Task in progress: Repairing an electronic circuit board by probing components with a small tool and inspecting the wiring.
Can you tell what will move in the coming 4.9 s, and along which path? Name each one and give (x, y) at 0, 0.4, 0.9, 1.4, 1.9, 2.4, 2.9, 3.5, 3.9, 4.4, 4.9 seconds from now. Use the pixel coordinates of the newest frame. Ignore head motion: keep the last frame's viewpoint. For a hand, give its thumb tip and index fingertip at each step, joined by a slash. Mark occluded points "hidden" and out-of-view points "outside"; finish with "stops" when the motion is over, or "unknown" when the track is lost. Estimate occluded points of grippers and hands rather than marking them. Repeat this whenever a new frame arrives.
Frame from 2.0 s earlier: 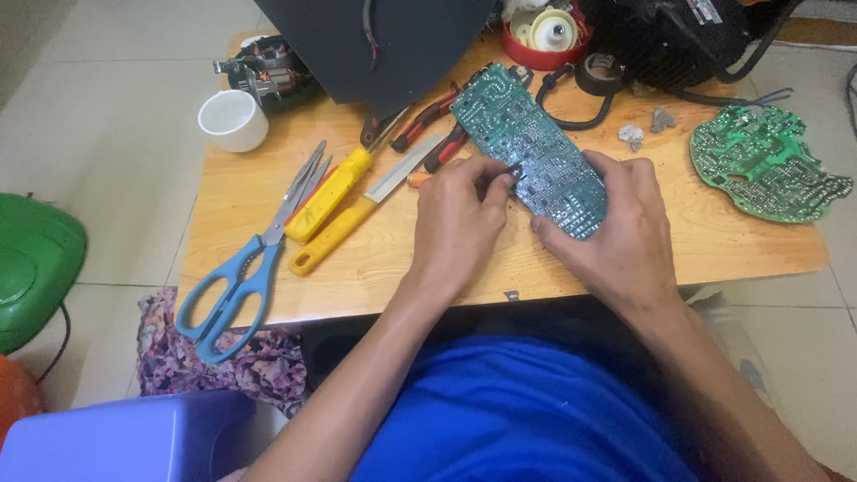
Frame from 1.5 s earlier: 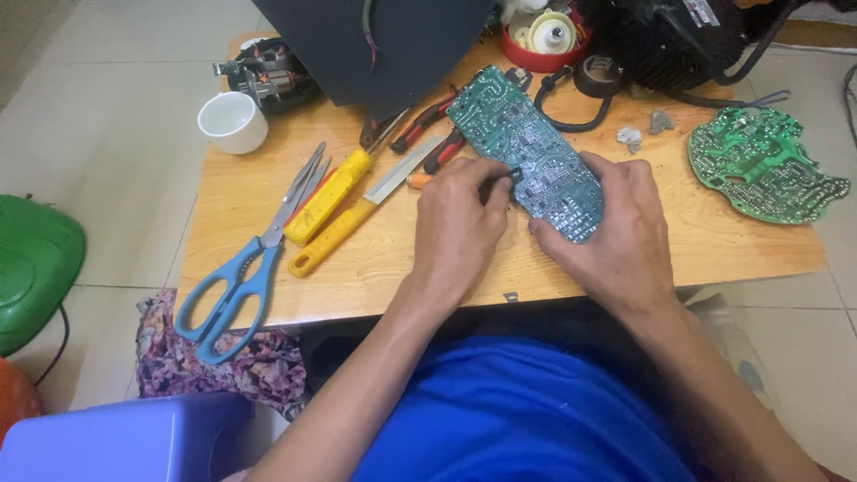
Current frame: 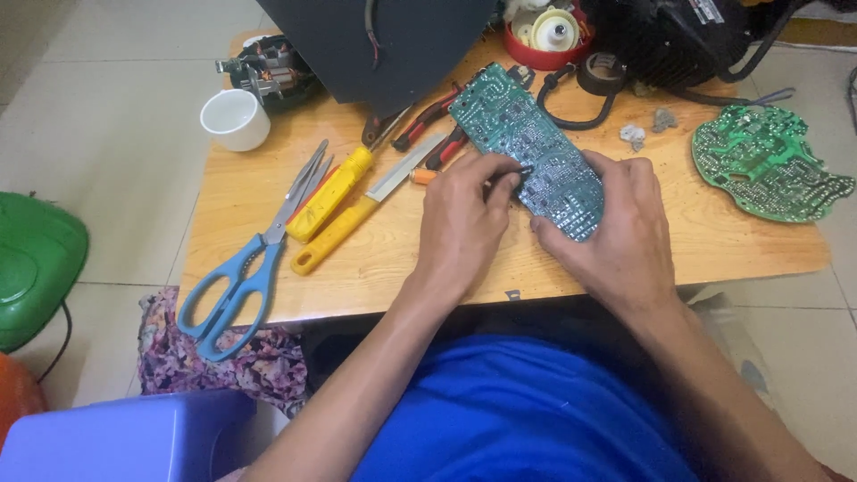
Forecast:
long rectangular green circuit board: (532, 153) (533, 153) (533, 152) (531, 165) (532, 162) (532, 162) (543, 152) (542, 153) (548, 156) (566, 140) (553, 149)
small razor blade: (522, 170) (519, 177) (524, 180) (534, 167) (561, 194) (529, 165) (524, 172) (531, 179) stops
left hand: (510, 177)/(520, 166) (509, 182)/(522, 172) (514, 185)/(525, 176) (528, 177)/(533, 169) (554, 199)/(560, 189) (520, 175)/(525, 165) (516, 180)/(525, 172) (523, 188)/(530, 180) stops
right hand: (539, 223)/(590, 155) (539, 220)/(592, 155) (540, 221)/(591, 156) (553, 199)/(572, 168) (566, 199)/(565, 198) (563, 190)/(590, 165) (550, 213)/(596, 160) (548, 211)/(593, 162) (621, 175)/(604, 148) (641, 166)/(621, 133) (633, 173)/(614, 141)

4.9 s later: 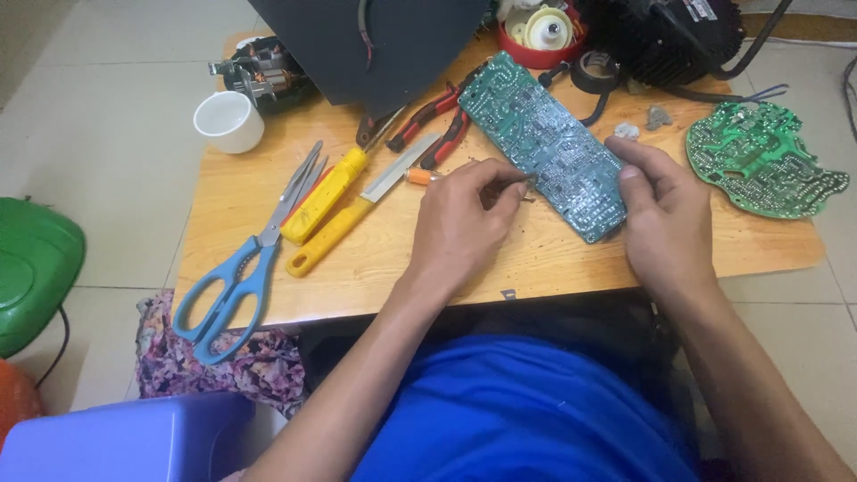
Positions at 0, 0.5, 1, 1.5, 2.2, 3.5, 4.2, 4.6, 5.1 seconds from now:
long rectangular green circuit board: (546, 147) (543, 149) (539, 149) (565, 140) (561, 140) (558, 144) stops
small razor blade: (528, 178) (541, 192) (542, 195) (532, 185) (523, 177) (507, 175) (505, 174) (505, 172) (507, 184)
left hand: (519, 188)/(529, 179) (533, 198)/(541, 189) (537, 202)/(542, 197) (527, 188)/(534, 176) (512, 189)/(520, 175) (496, 180)/(503, 165) (497, 194)/(501, 171) (499, 192)/(502, 171) (551, 219)/(558, 216)
right hand: (627, 170)/(608, 139) (594, 181)/(598, 146) (590, 183)/(594, 148) (630, 174)/(632, 138) (590, 185)/(607, 151) (573, 194)/(595, 159) (560, 199)/(592, 154) (597, 191)/(617, 139) (596, 186)/(599, 142)

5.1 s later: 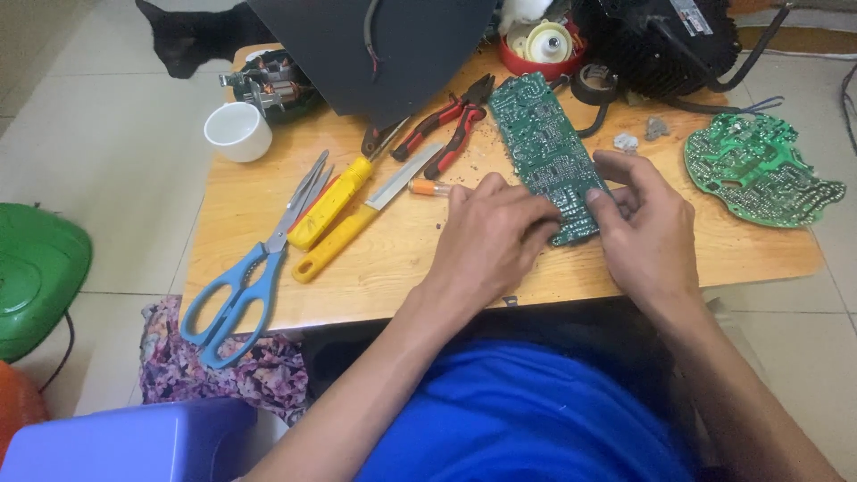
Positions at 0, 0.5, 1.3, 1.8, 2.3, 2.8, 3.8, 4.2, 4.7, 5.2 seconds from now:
long rectangular green circuit board: (550, 158) (550, 158) (555, 154) (577, 161) (575, 162) (577, 166) (565, 169) (569, 170) (575, 166) (594, 179)
small razor blade: (507, 193) (509, 203) (497, 210) stops
yellow-handled knife: (368, 212) (368, 212) (406, 177) (524, 214) (517, 237) (500, 227) (530, 225) (511, 224) (435, 205) (439, 210)
left hand: (551, 227)/(557, 225) (500, 214)/(501, 211) (362, 206)/(389, 202) (552, 199)/(546, 208) (583, 209)/(554, 223) (540, 204)/(534, 200) (585, 195)/(560, 211) (564, 194)/(539, 214) (459, 172)/(458, 176) (475, 170)/(469, 187)
right hand: (594, 196)/(597, 153) (601, 195)/(597, 157) (594, 199)/(613, 143) (650, 170)/(627, 143) (654, 171)/(622, 149) (652, 172)/(618, 145) (658, 165)/(618, 155) (660, 163)/(621, 156) (664, 160)/(625, 152) (622, 174)/(640, 152)

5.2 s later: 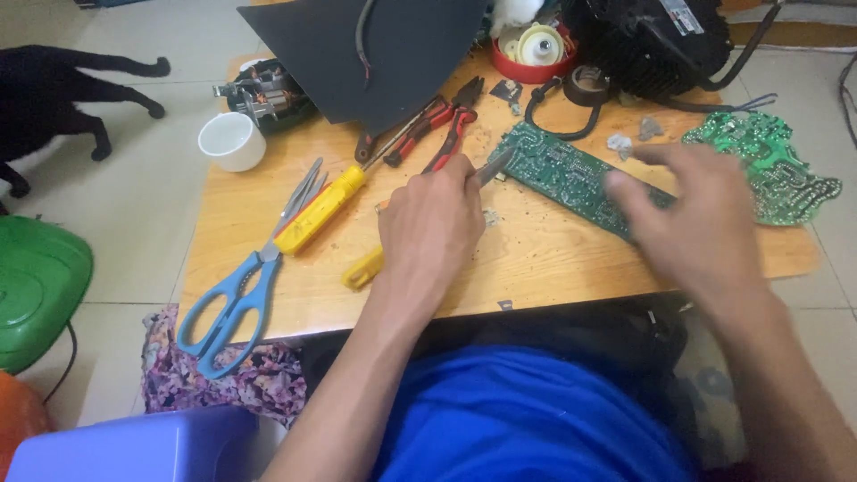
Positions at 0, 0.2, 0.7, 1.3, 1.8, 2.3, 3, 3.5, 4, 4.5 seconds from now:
long rectangular green circuit board: (585, 182) (584, 181) (589, 181) (591, 182) (580, 189) (578, 208) stops
yellow-handled knife: (428, 218) (428, 215) (409, 208) (422, 212) (394, 206) (412, 230) stops
grey cable piece: (363, 21) (363, 21) (363, 21) (363, 21) (363, 21) outside outside (437, 1) (427, 3) (397, 37)
left hand: (466, 177)/(461, 193) (485, 174)/(467, 194) (472, 166)/(450, 191) (496, 164)/(458, 193) (454, 180)/(447, 178) (408, 91)/(388, 71) (394, 107)/(400, 88) (514, 194)/(530, 185) (455, 147)/(468, 157) (455, 134)/(450, 128)
right hand: (612, 178)/(631, 154) (569, 183)/(610, 151) (555, 203)/(606, 153) (557, 204)/(605, 155) (598, 188)/(589, 166) (572, 196)/(570, 187) (574, 195)/(568, 189) (552, 122)/(528, 139) (535, 149)/(505, 124) (515, 199)/(498, 221)

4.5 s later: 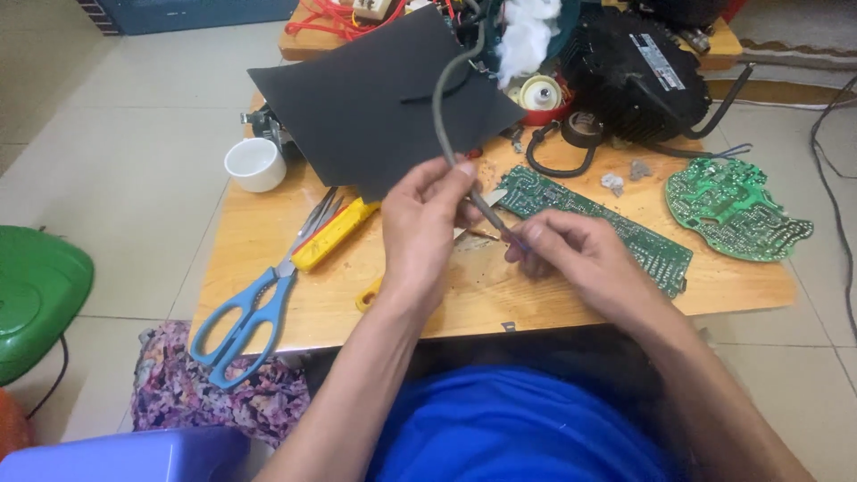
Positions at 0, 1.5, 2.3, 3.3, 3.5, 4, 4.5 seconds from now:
yellow-handled knife: (371, 295) (371, 295) (371, 295) (371, 295) (371, 295) (371, 295) (409, 238)
grey cable piece: (442, 87) (573, 114) (608, 122) (522, 151) (527, 148) (467, 121) (460, 124)
left hand: (474, 167)/(467, 162) (505, 245)/(496, 245) (453, 135)/(482, 155) (324, 159)/(346, 193) (331, 134)/(350, 159) (546, 172)/(522, 157) (459, 221)/(448, 212)
right hand: (525, 227)/(508, 247) (617, 165)/(574, 203) (769, 185)/(755, 251) (668, 175)/(698, 174) (663, 189)/(663, 227) (545, 211)/(528, 217) (559, 203)/(536, 210)

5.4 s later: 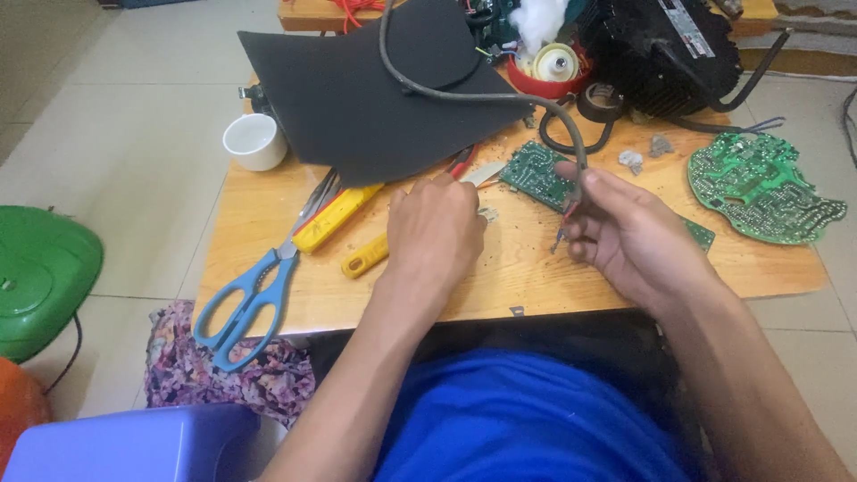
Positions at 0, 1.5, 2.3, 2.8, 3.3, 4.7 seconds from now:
small razor blade: (487, 214) (551, 149) hidden hidden hidden hidden
grey cable piece: (475, 98) (458, 98) (453, 120) (453, 120) (456, 122) (461, 126)
left hand: (469, 218)/(459, 221) (538, 163)/(541, 164) (557, 187)/(564, 191) (618, 188)/(622, 180) (618, 210)/(622, 201) (621, 218)/(620, 214)
right hand: (584, 178)/(557, 167) (625, 185)/(613, 165) (677, 165)/(671, 155) (638, 174)/(629, 173) (633, 174)/(628, 181) (638, 171)/(630, 180)

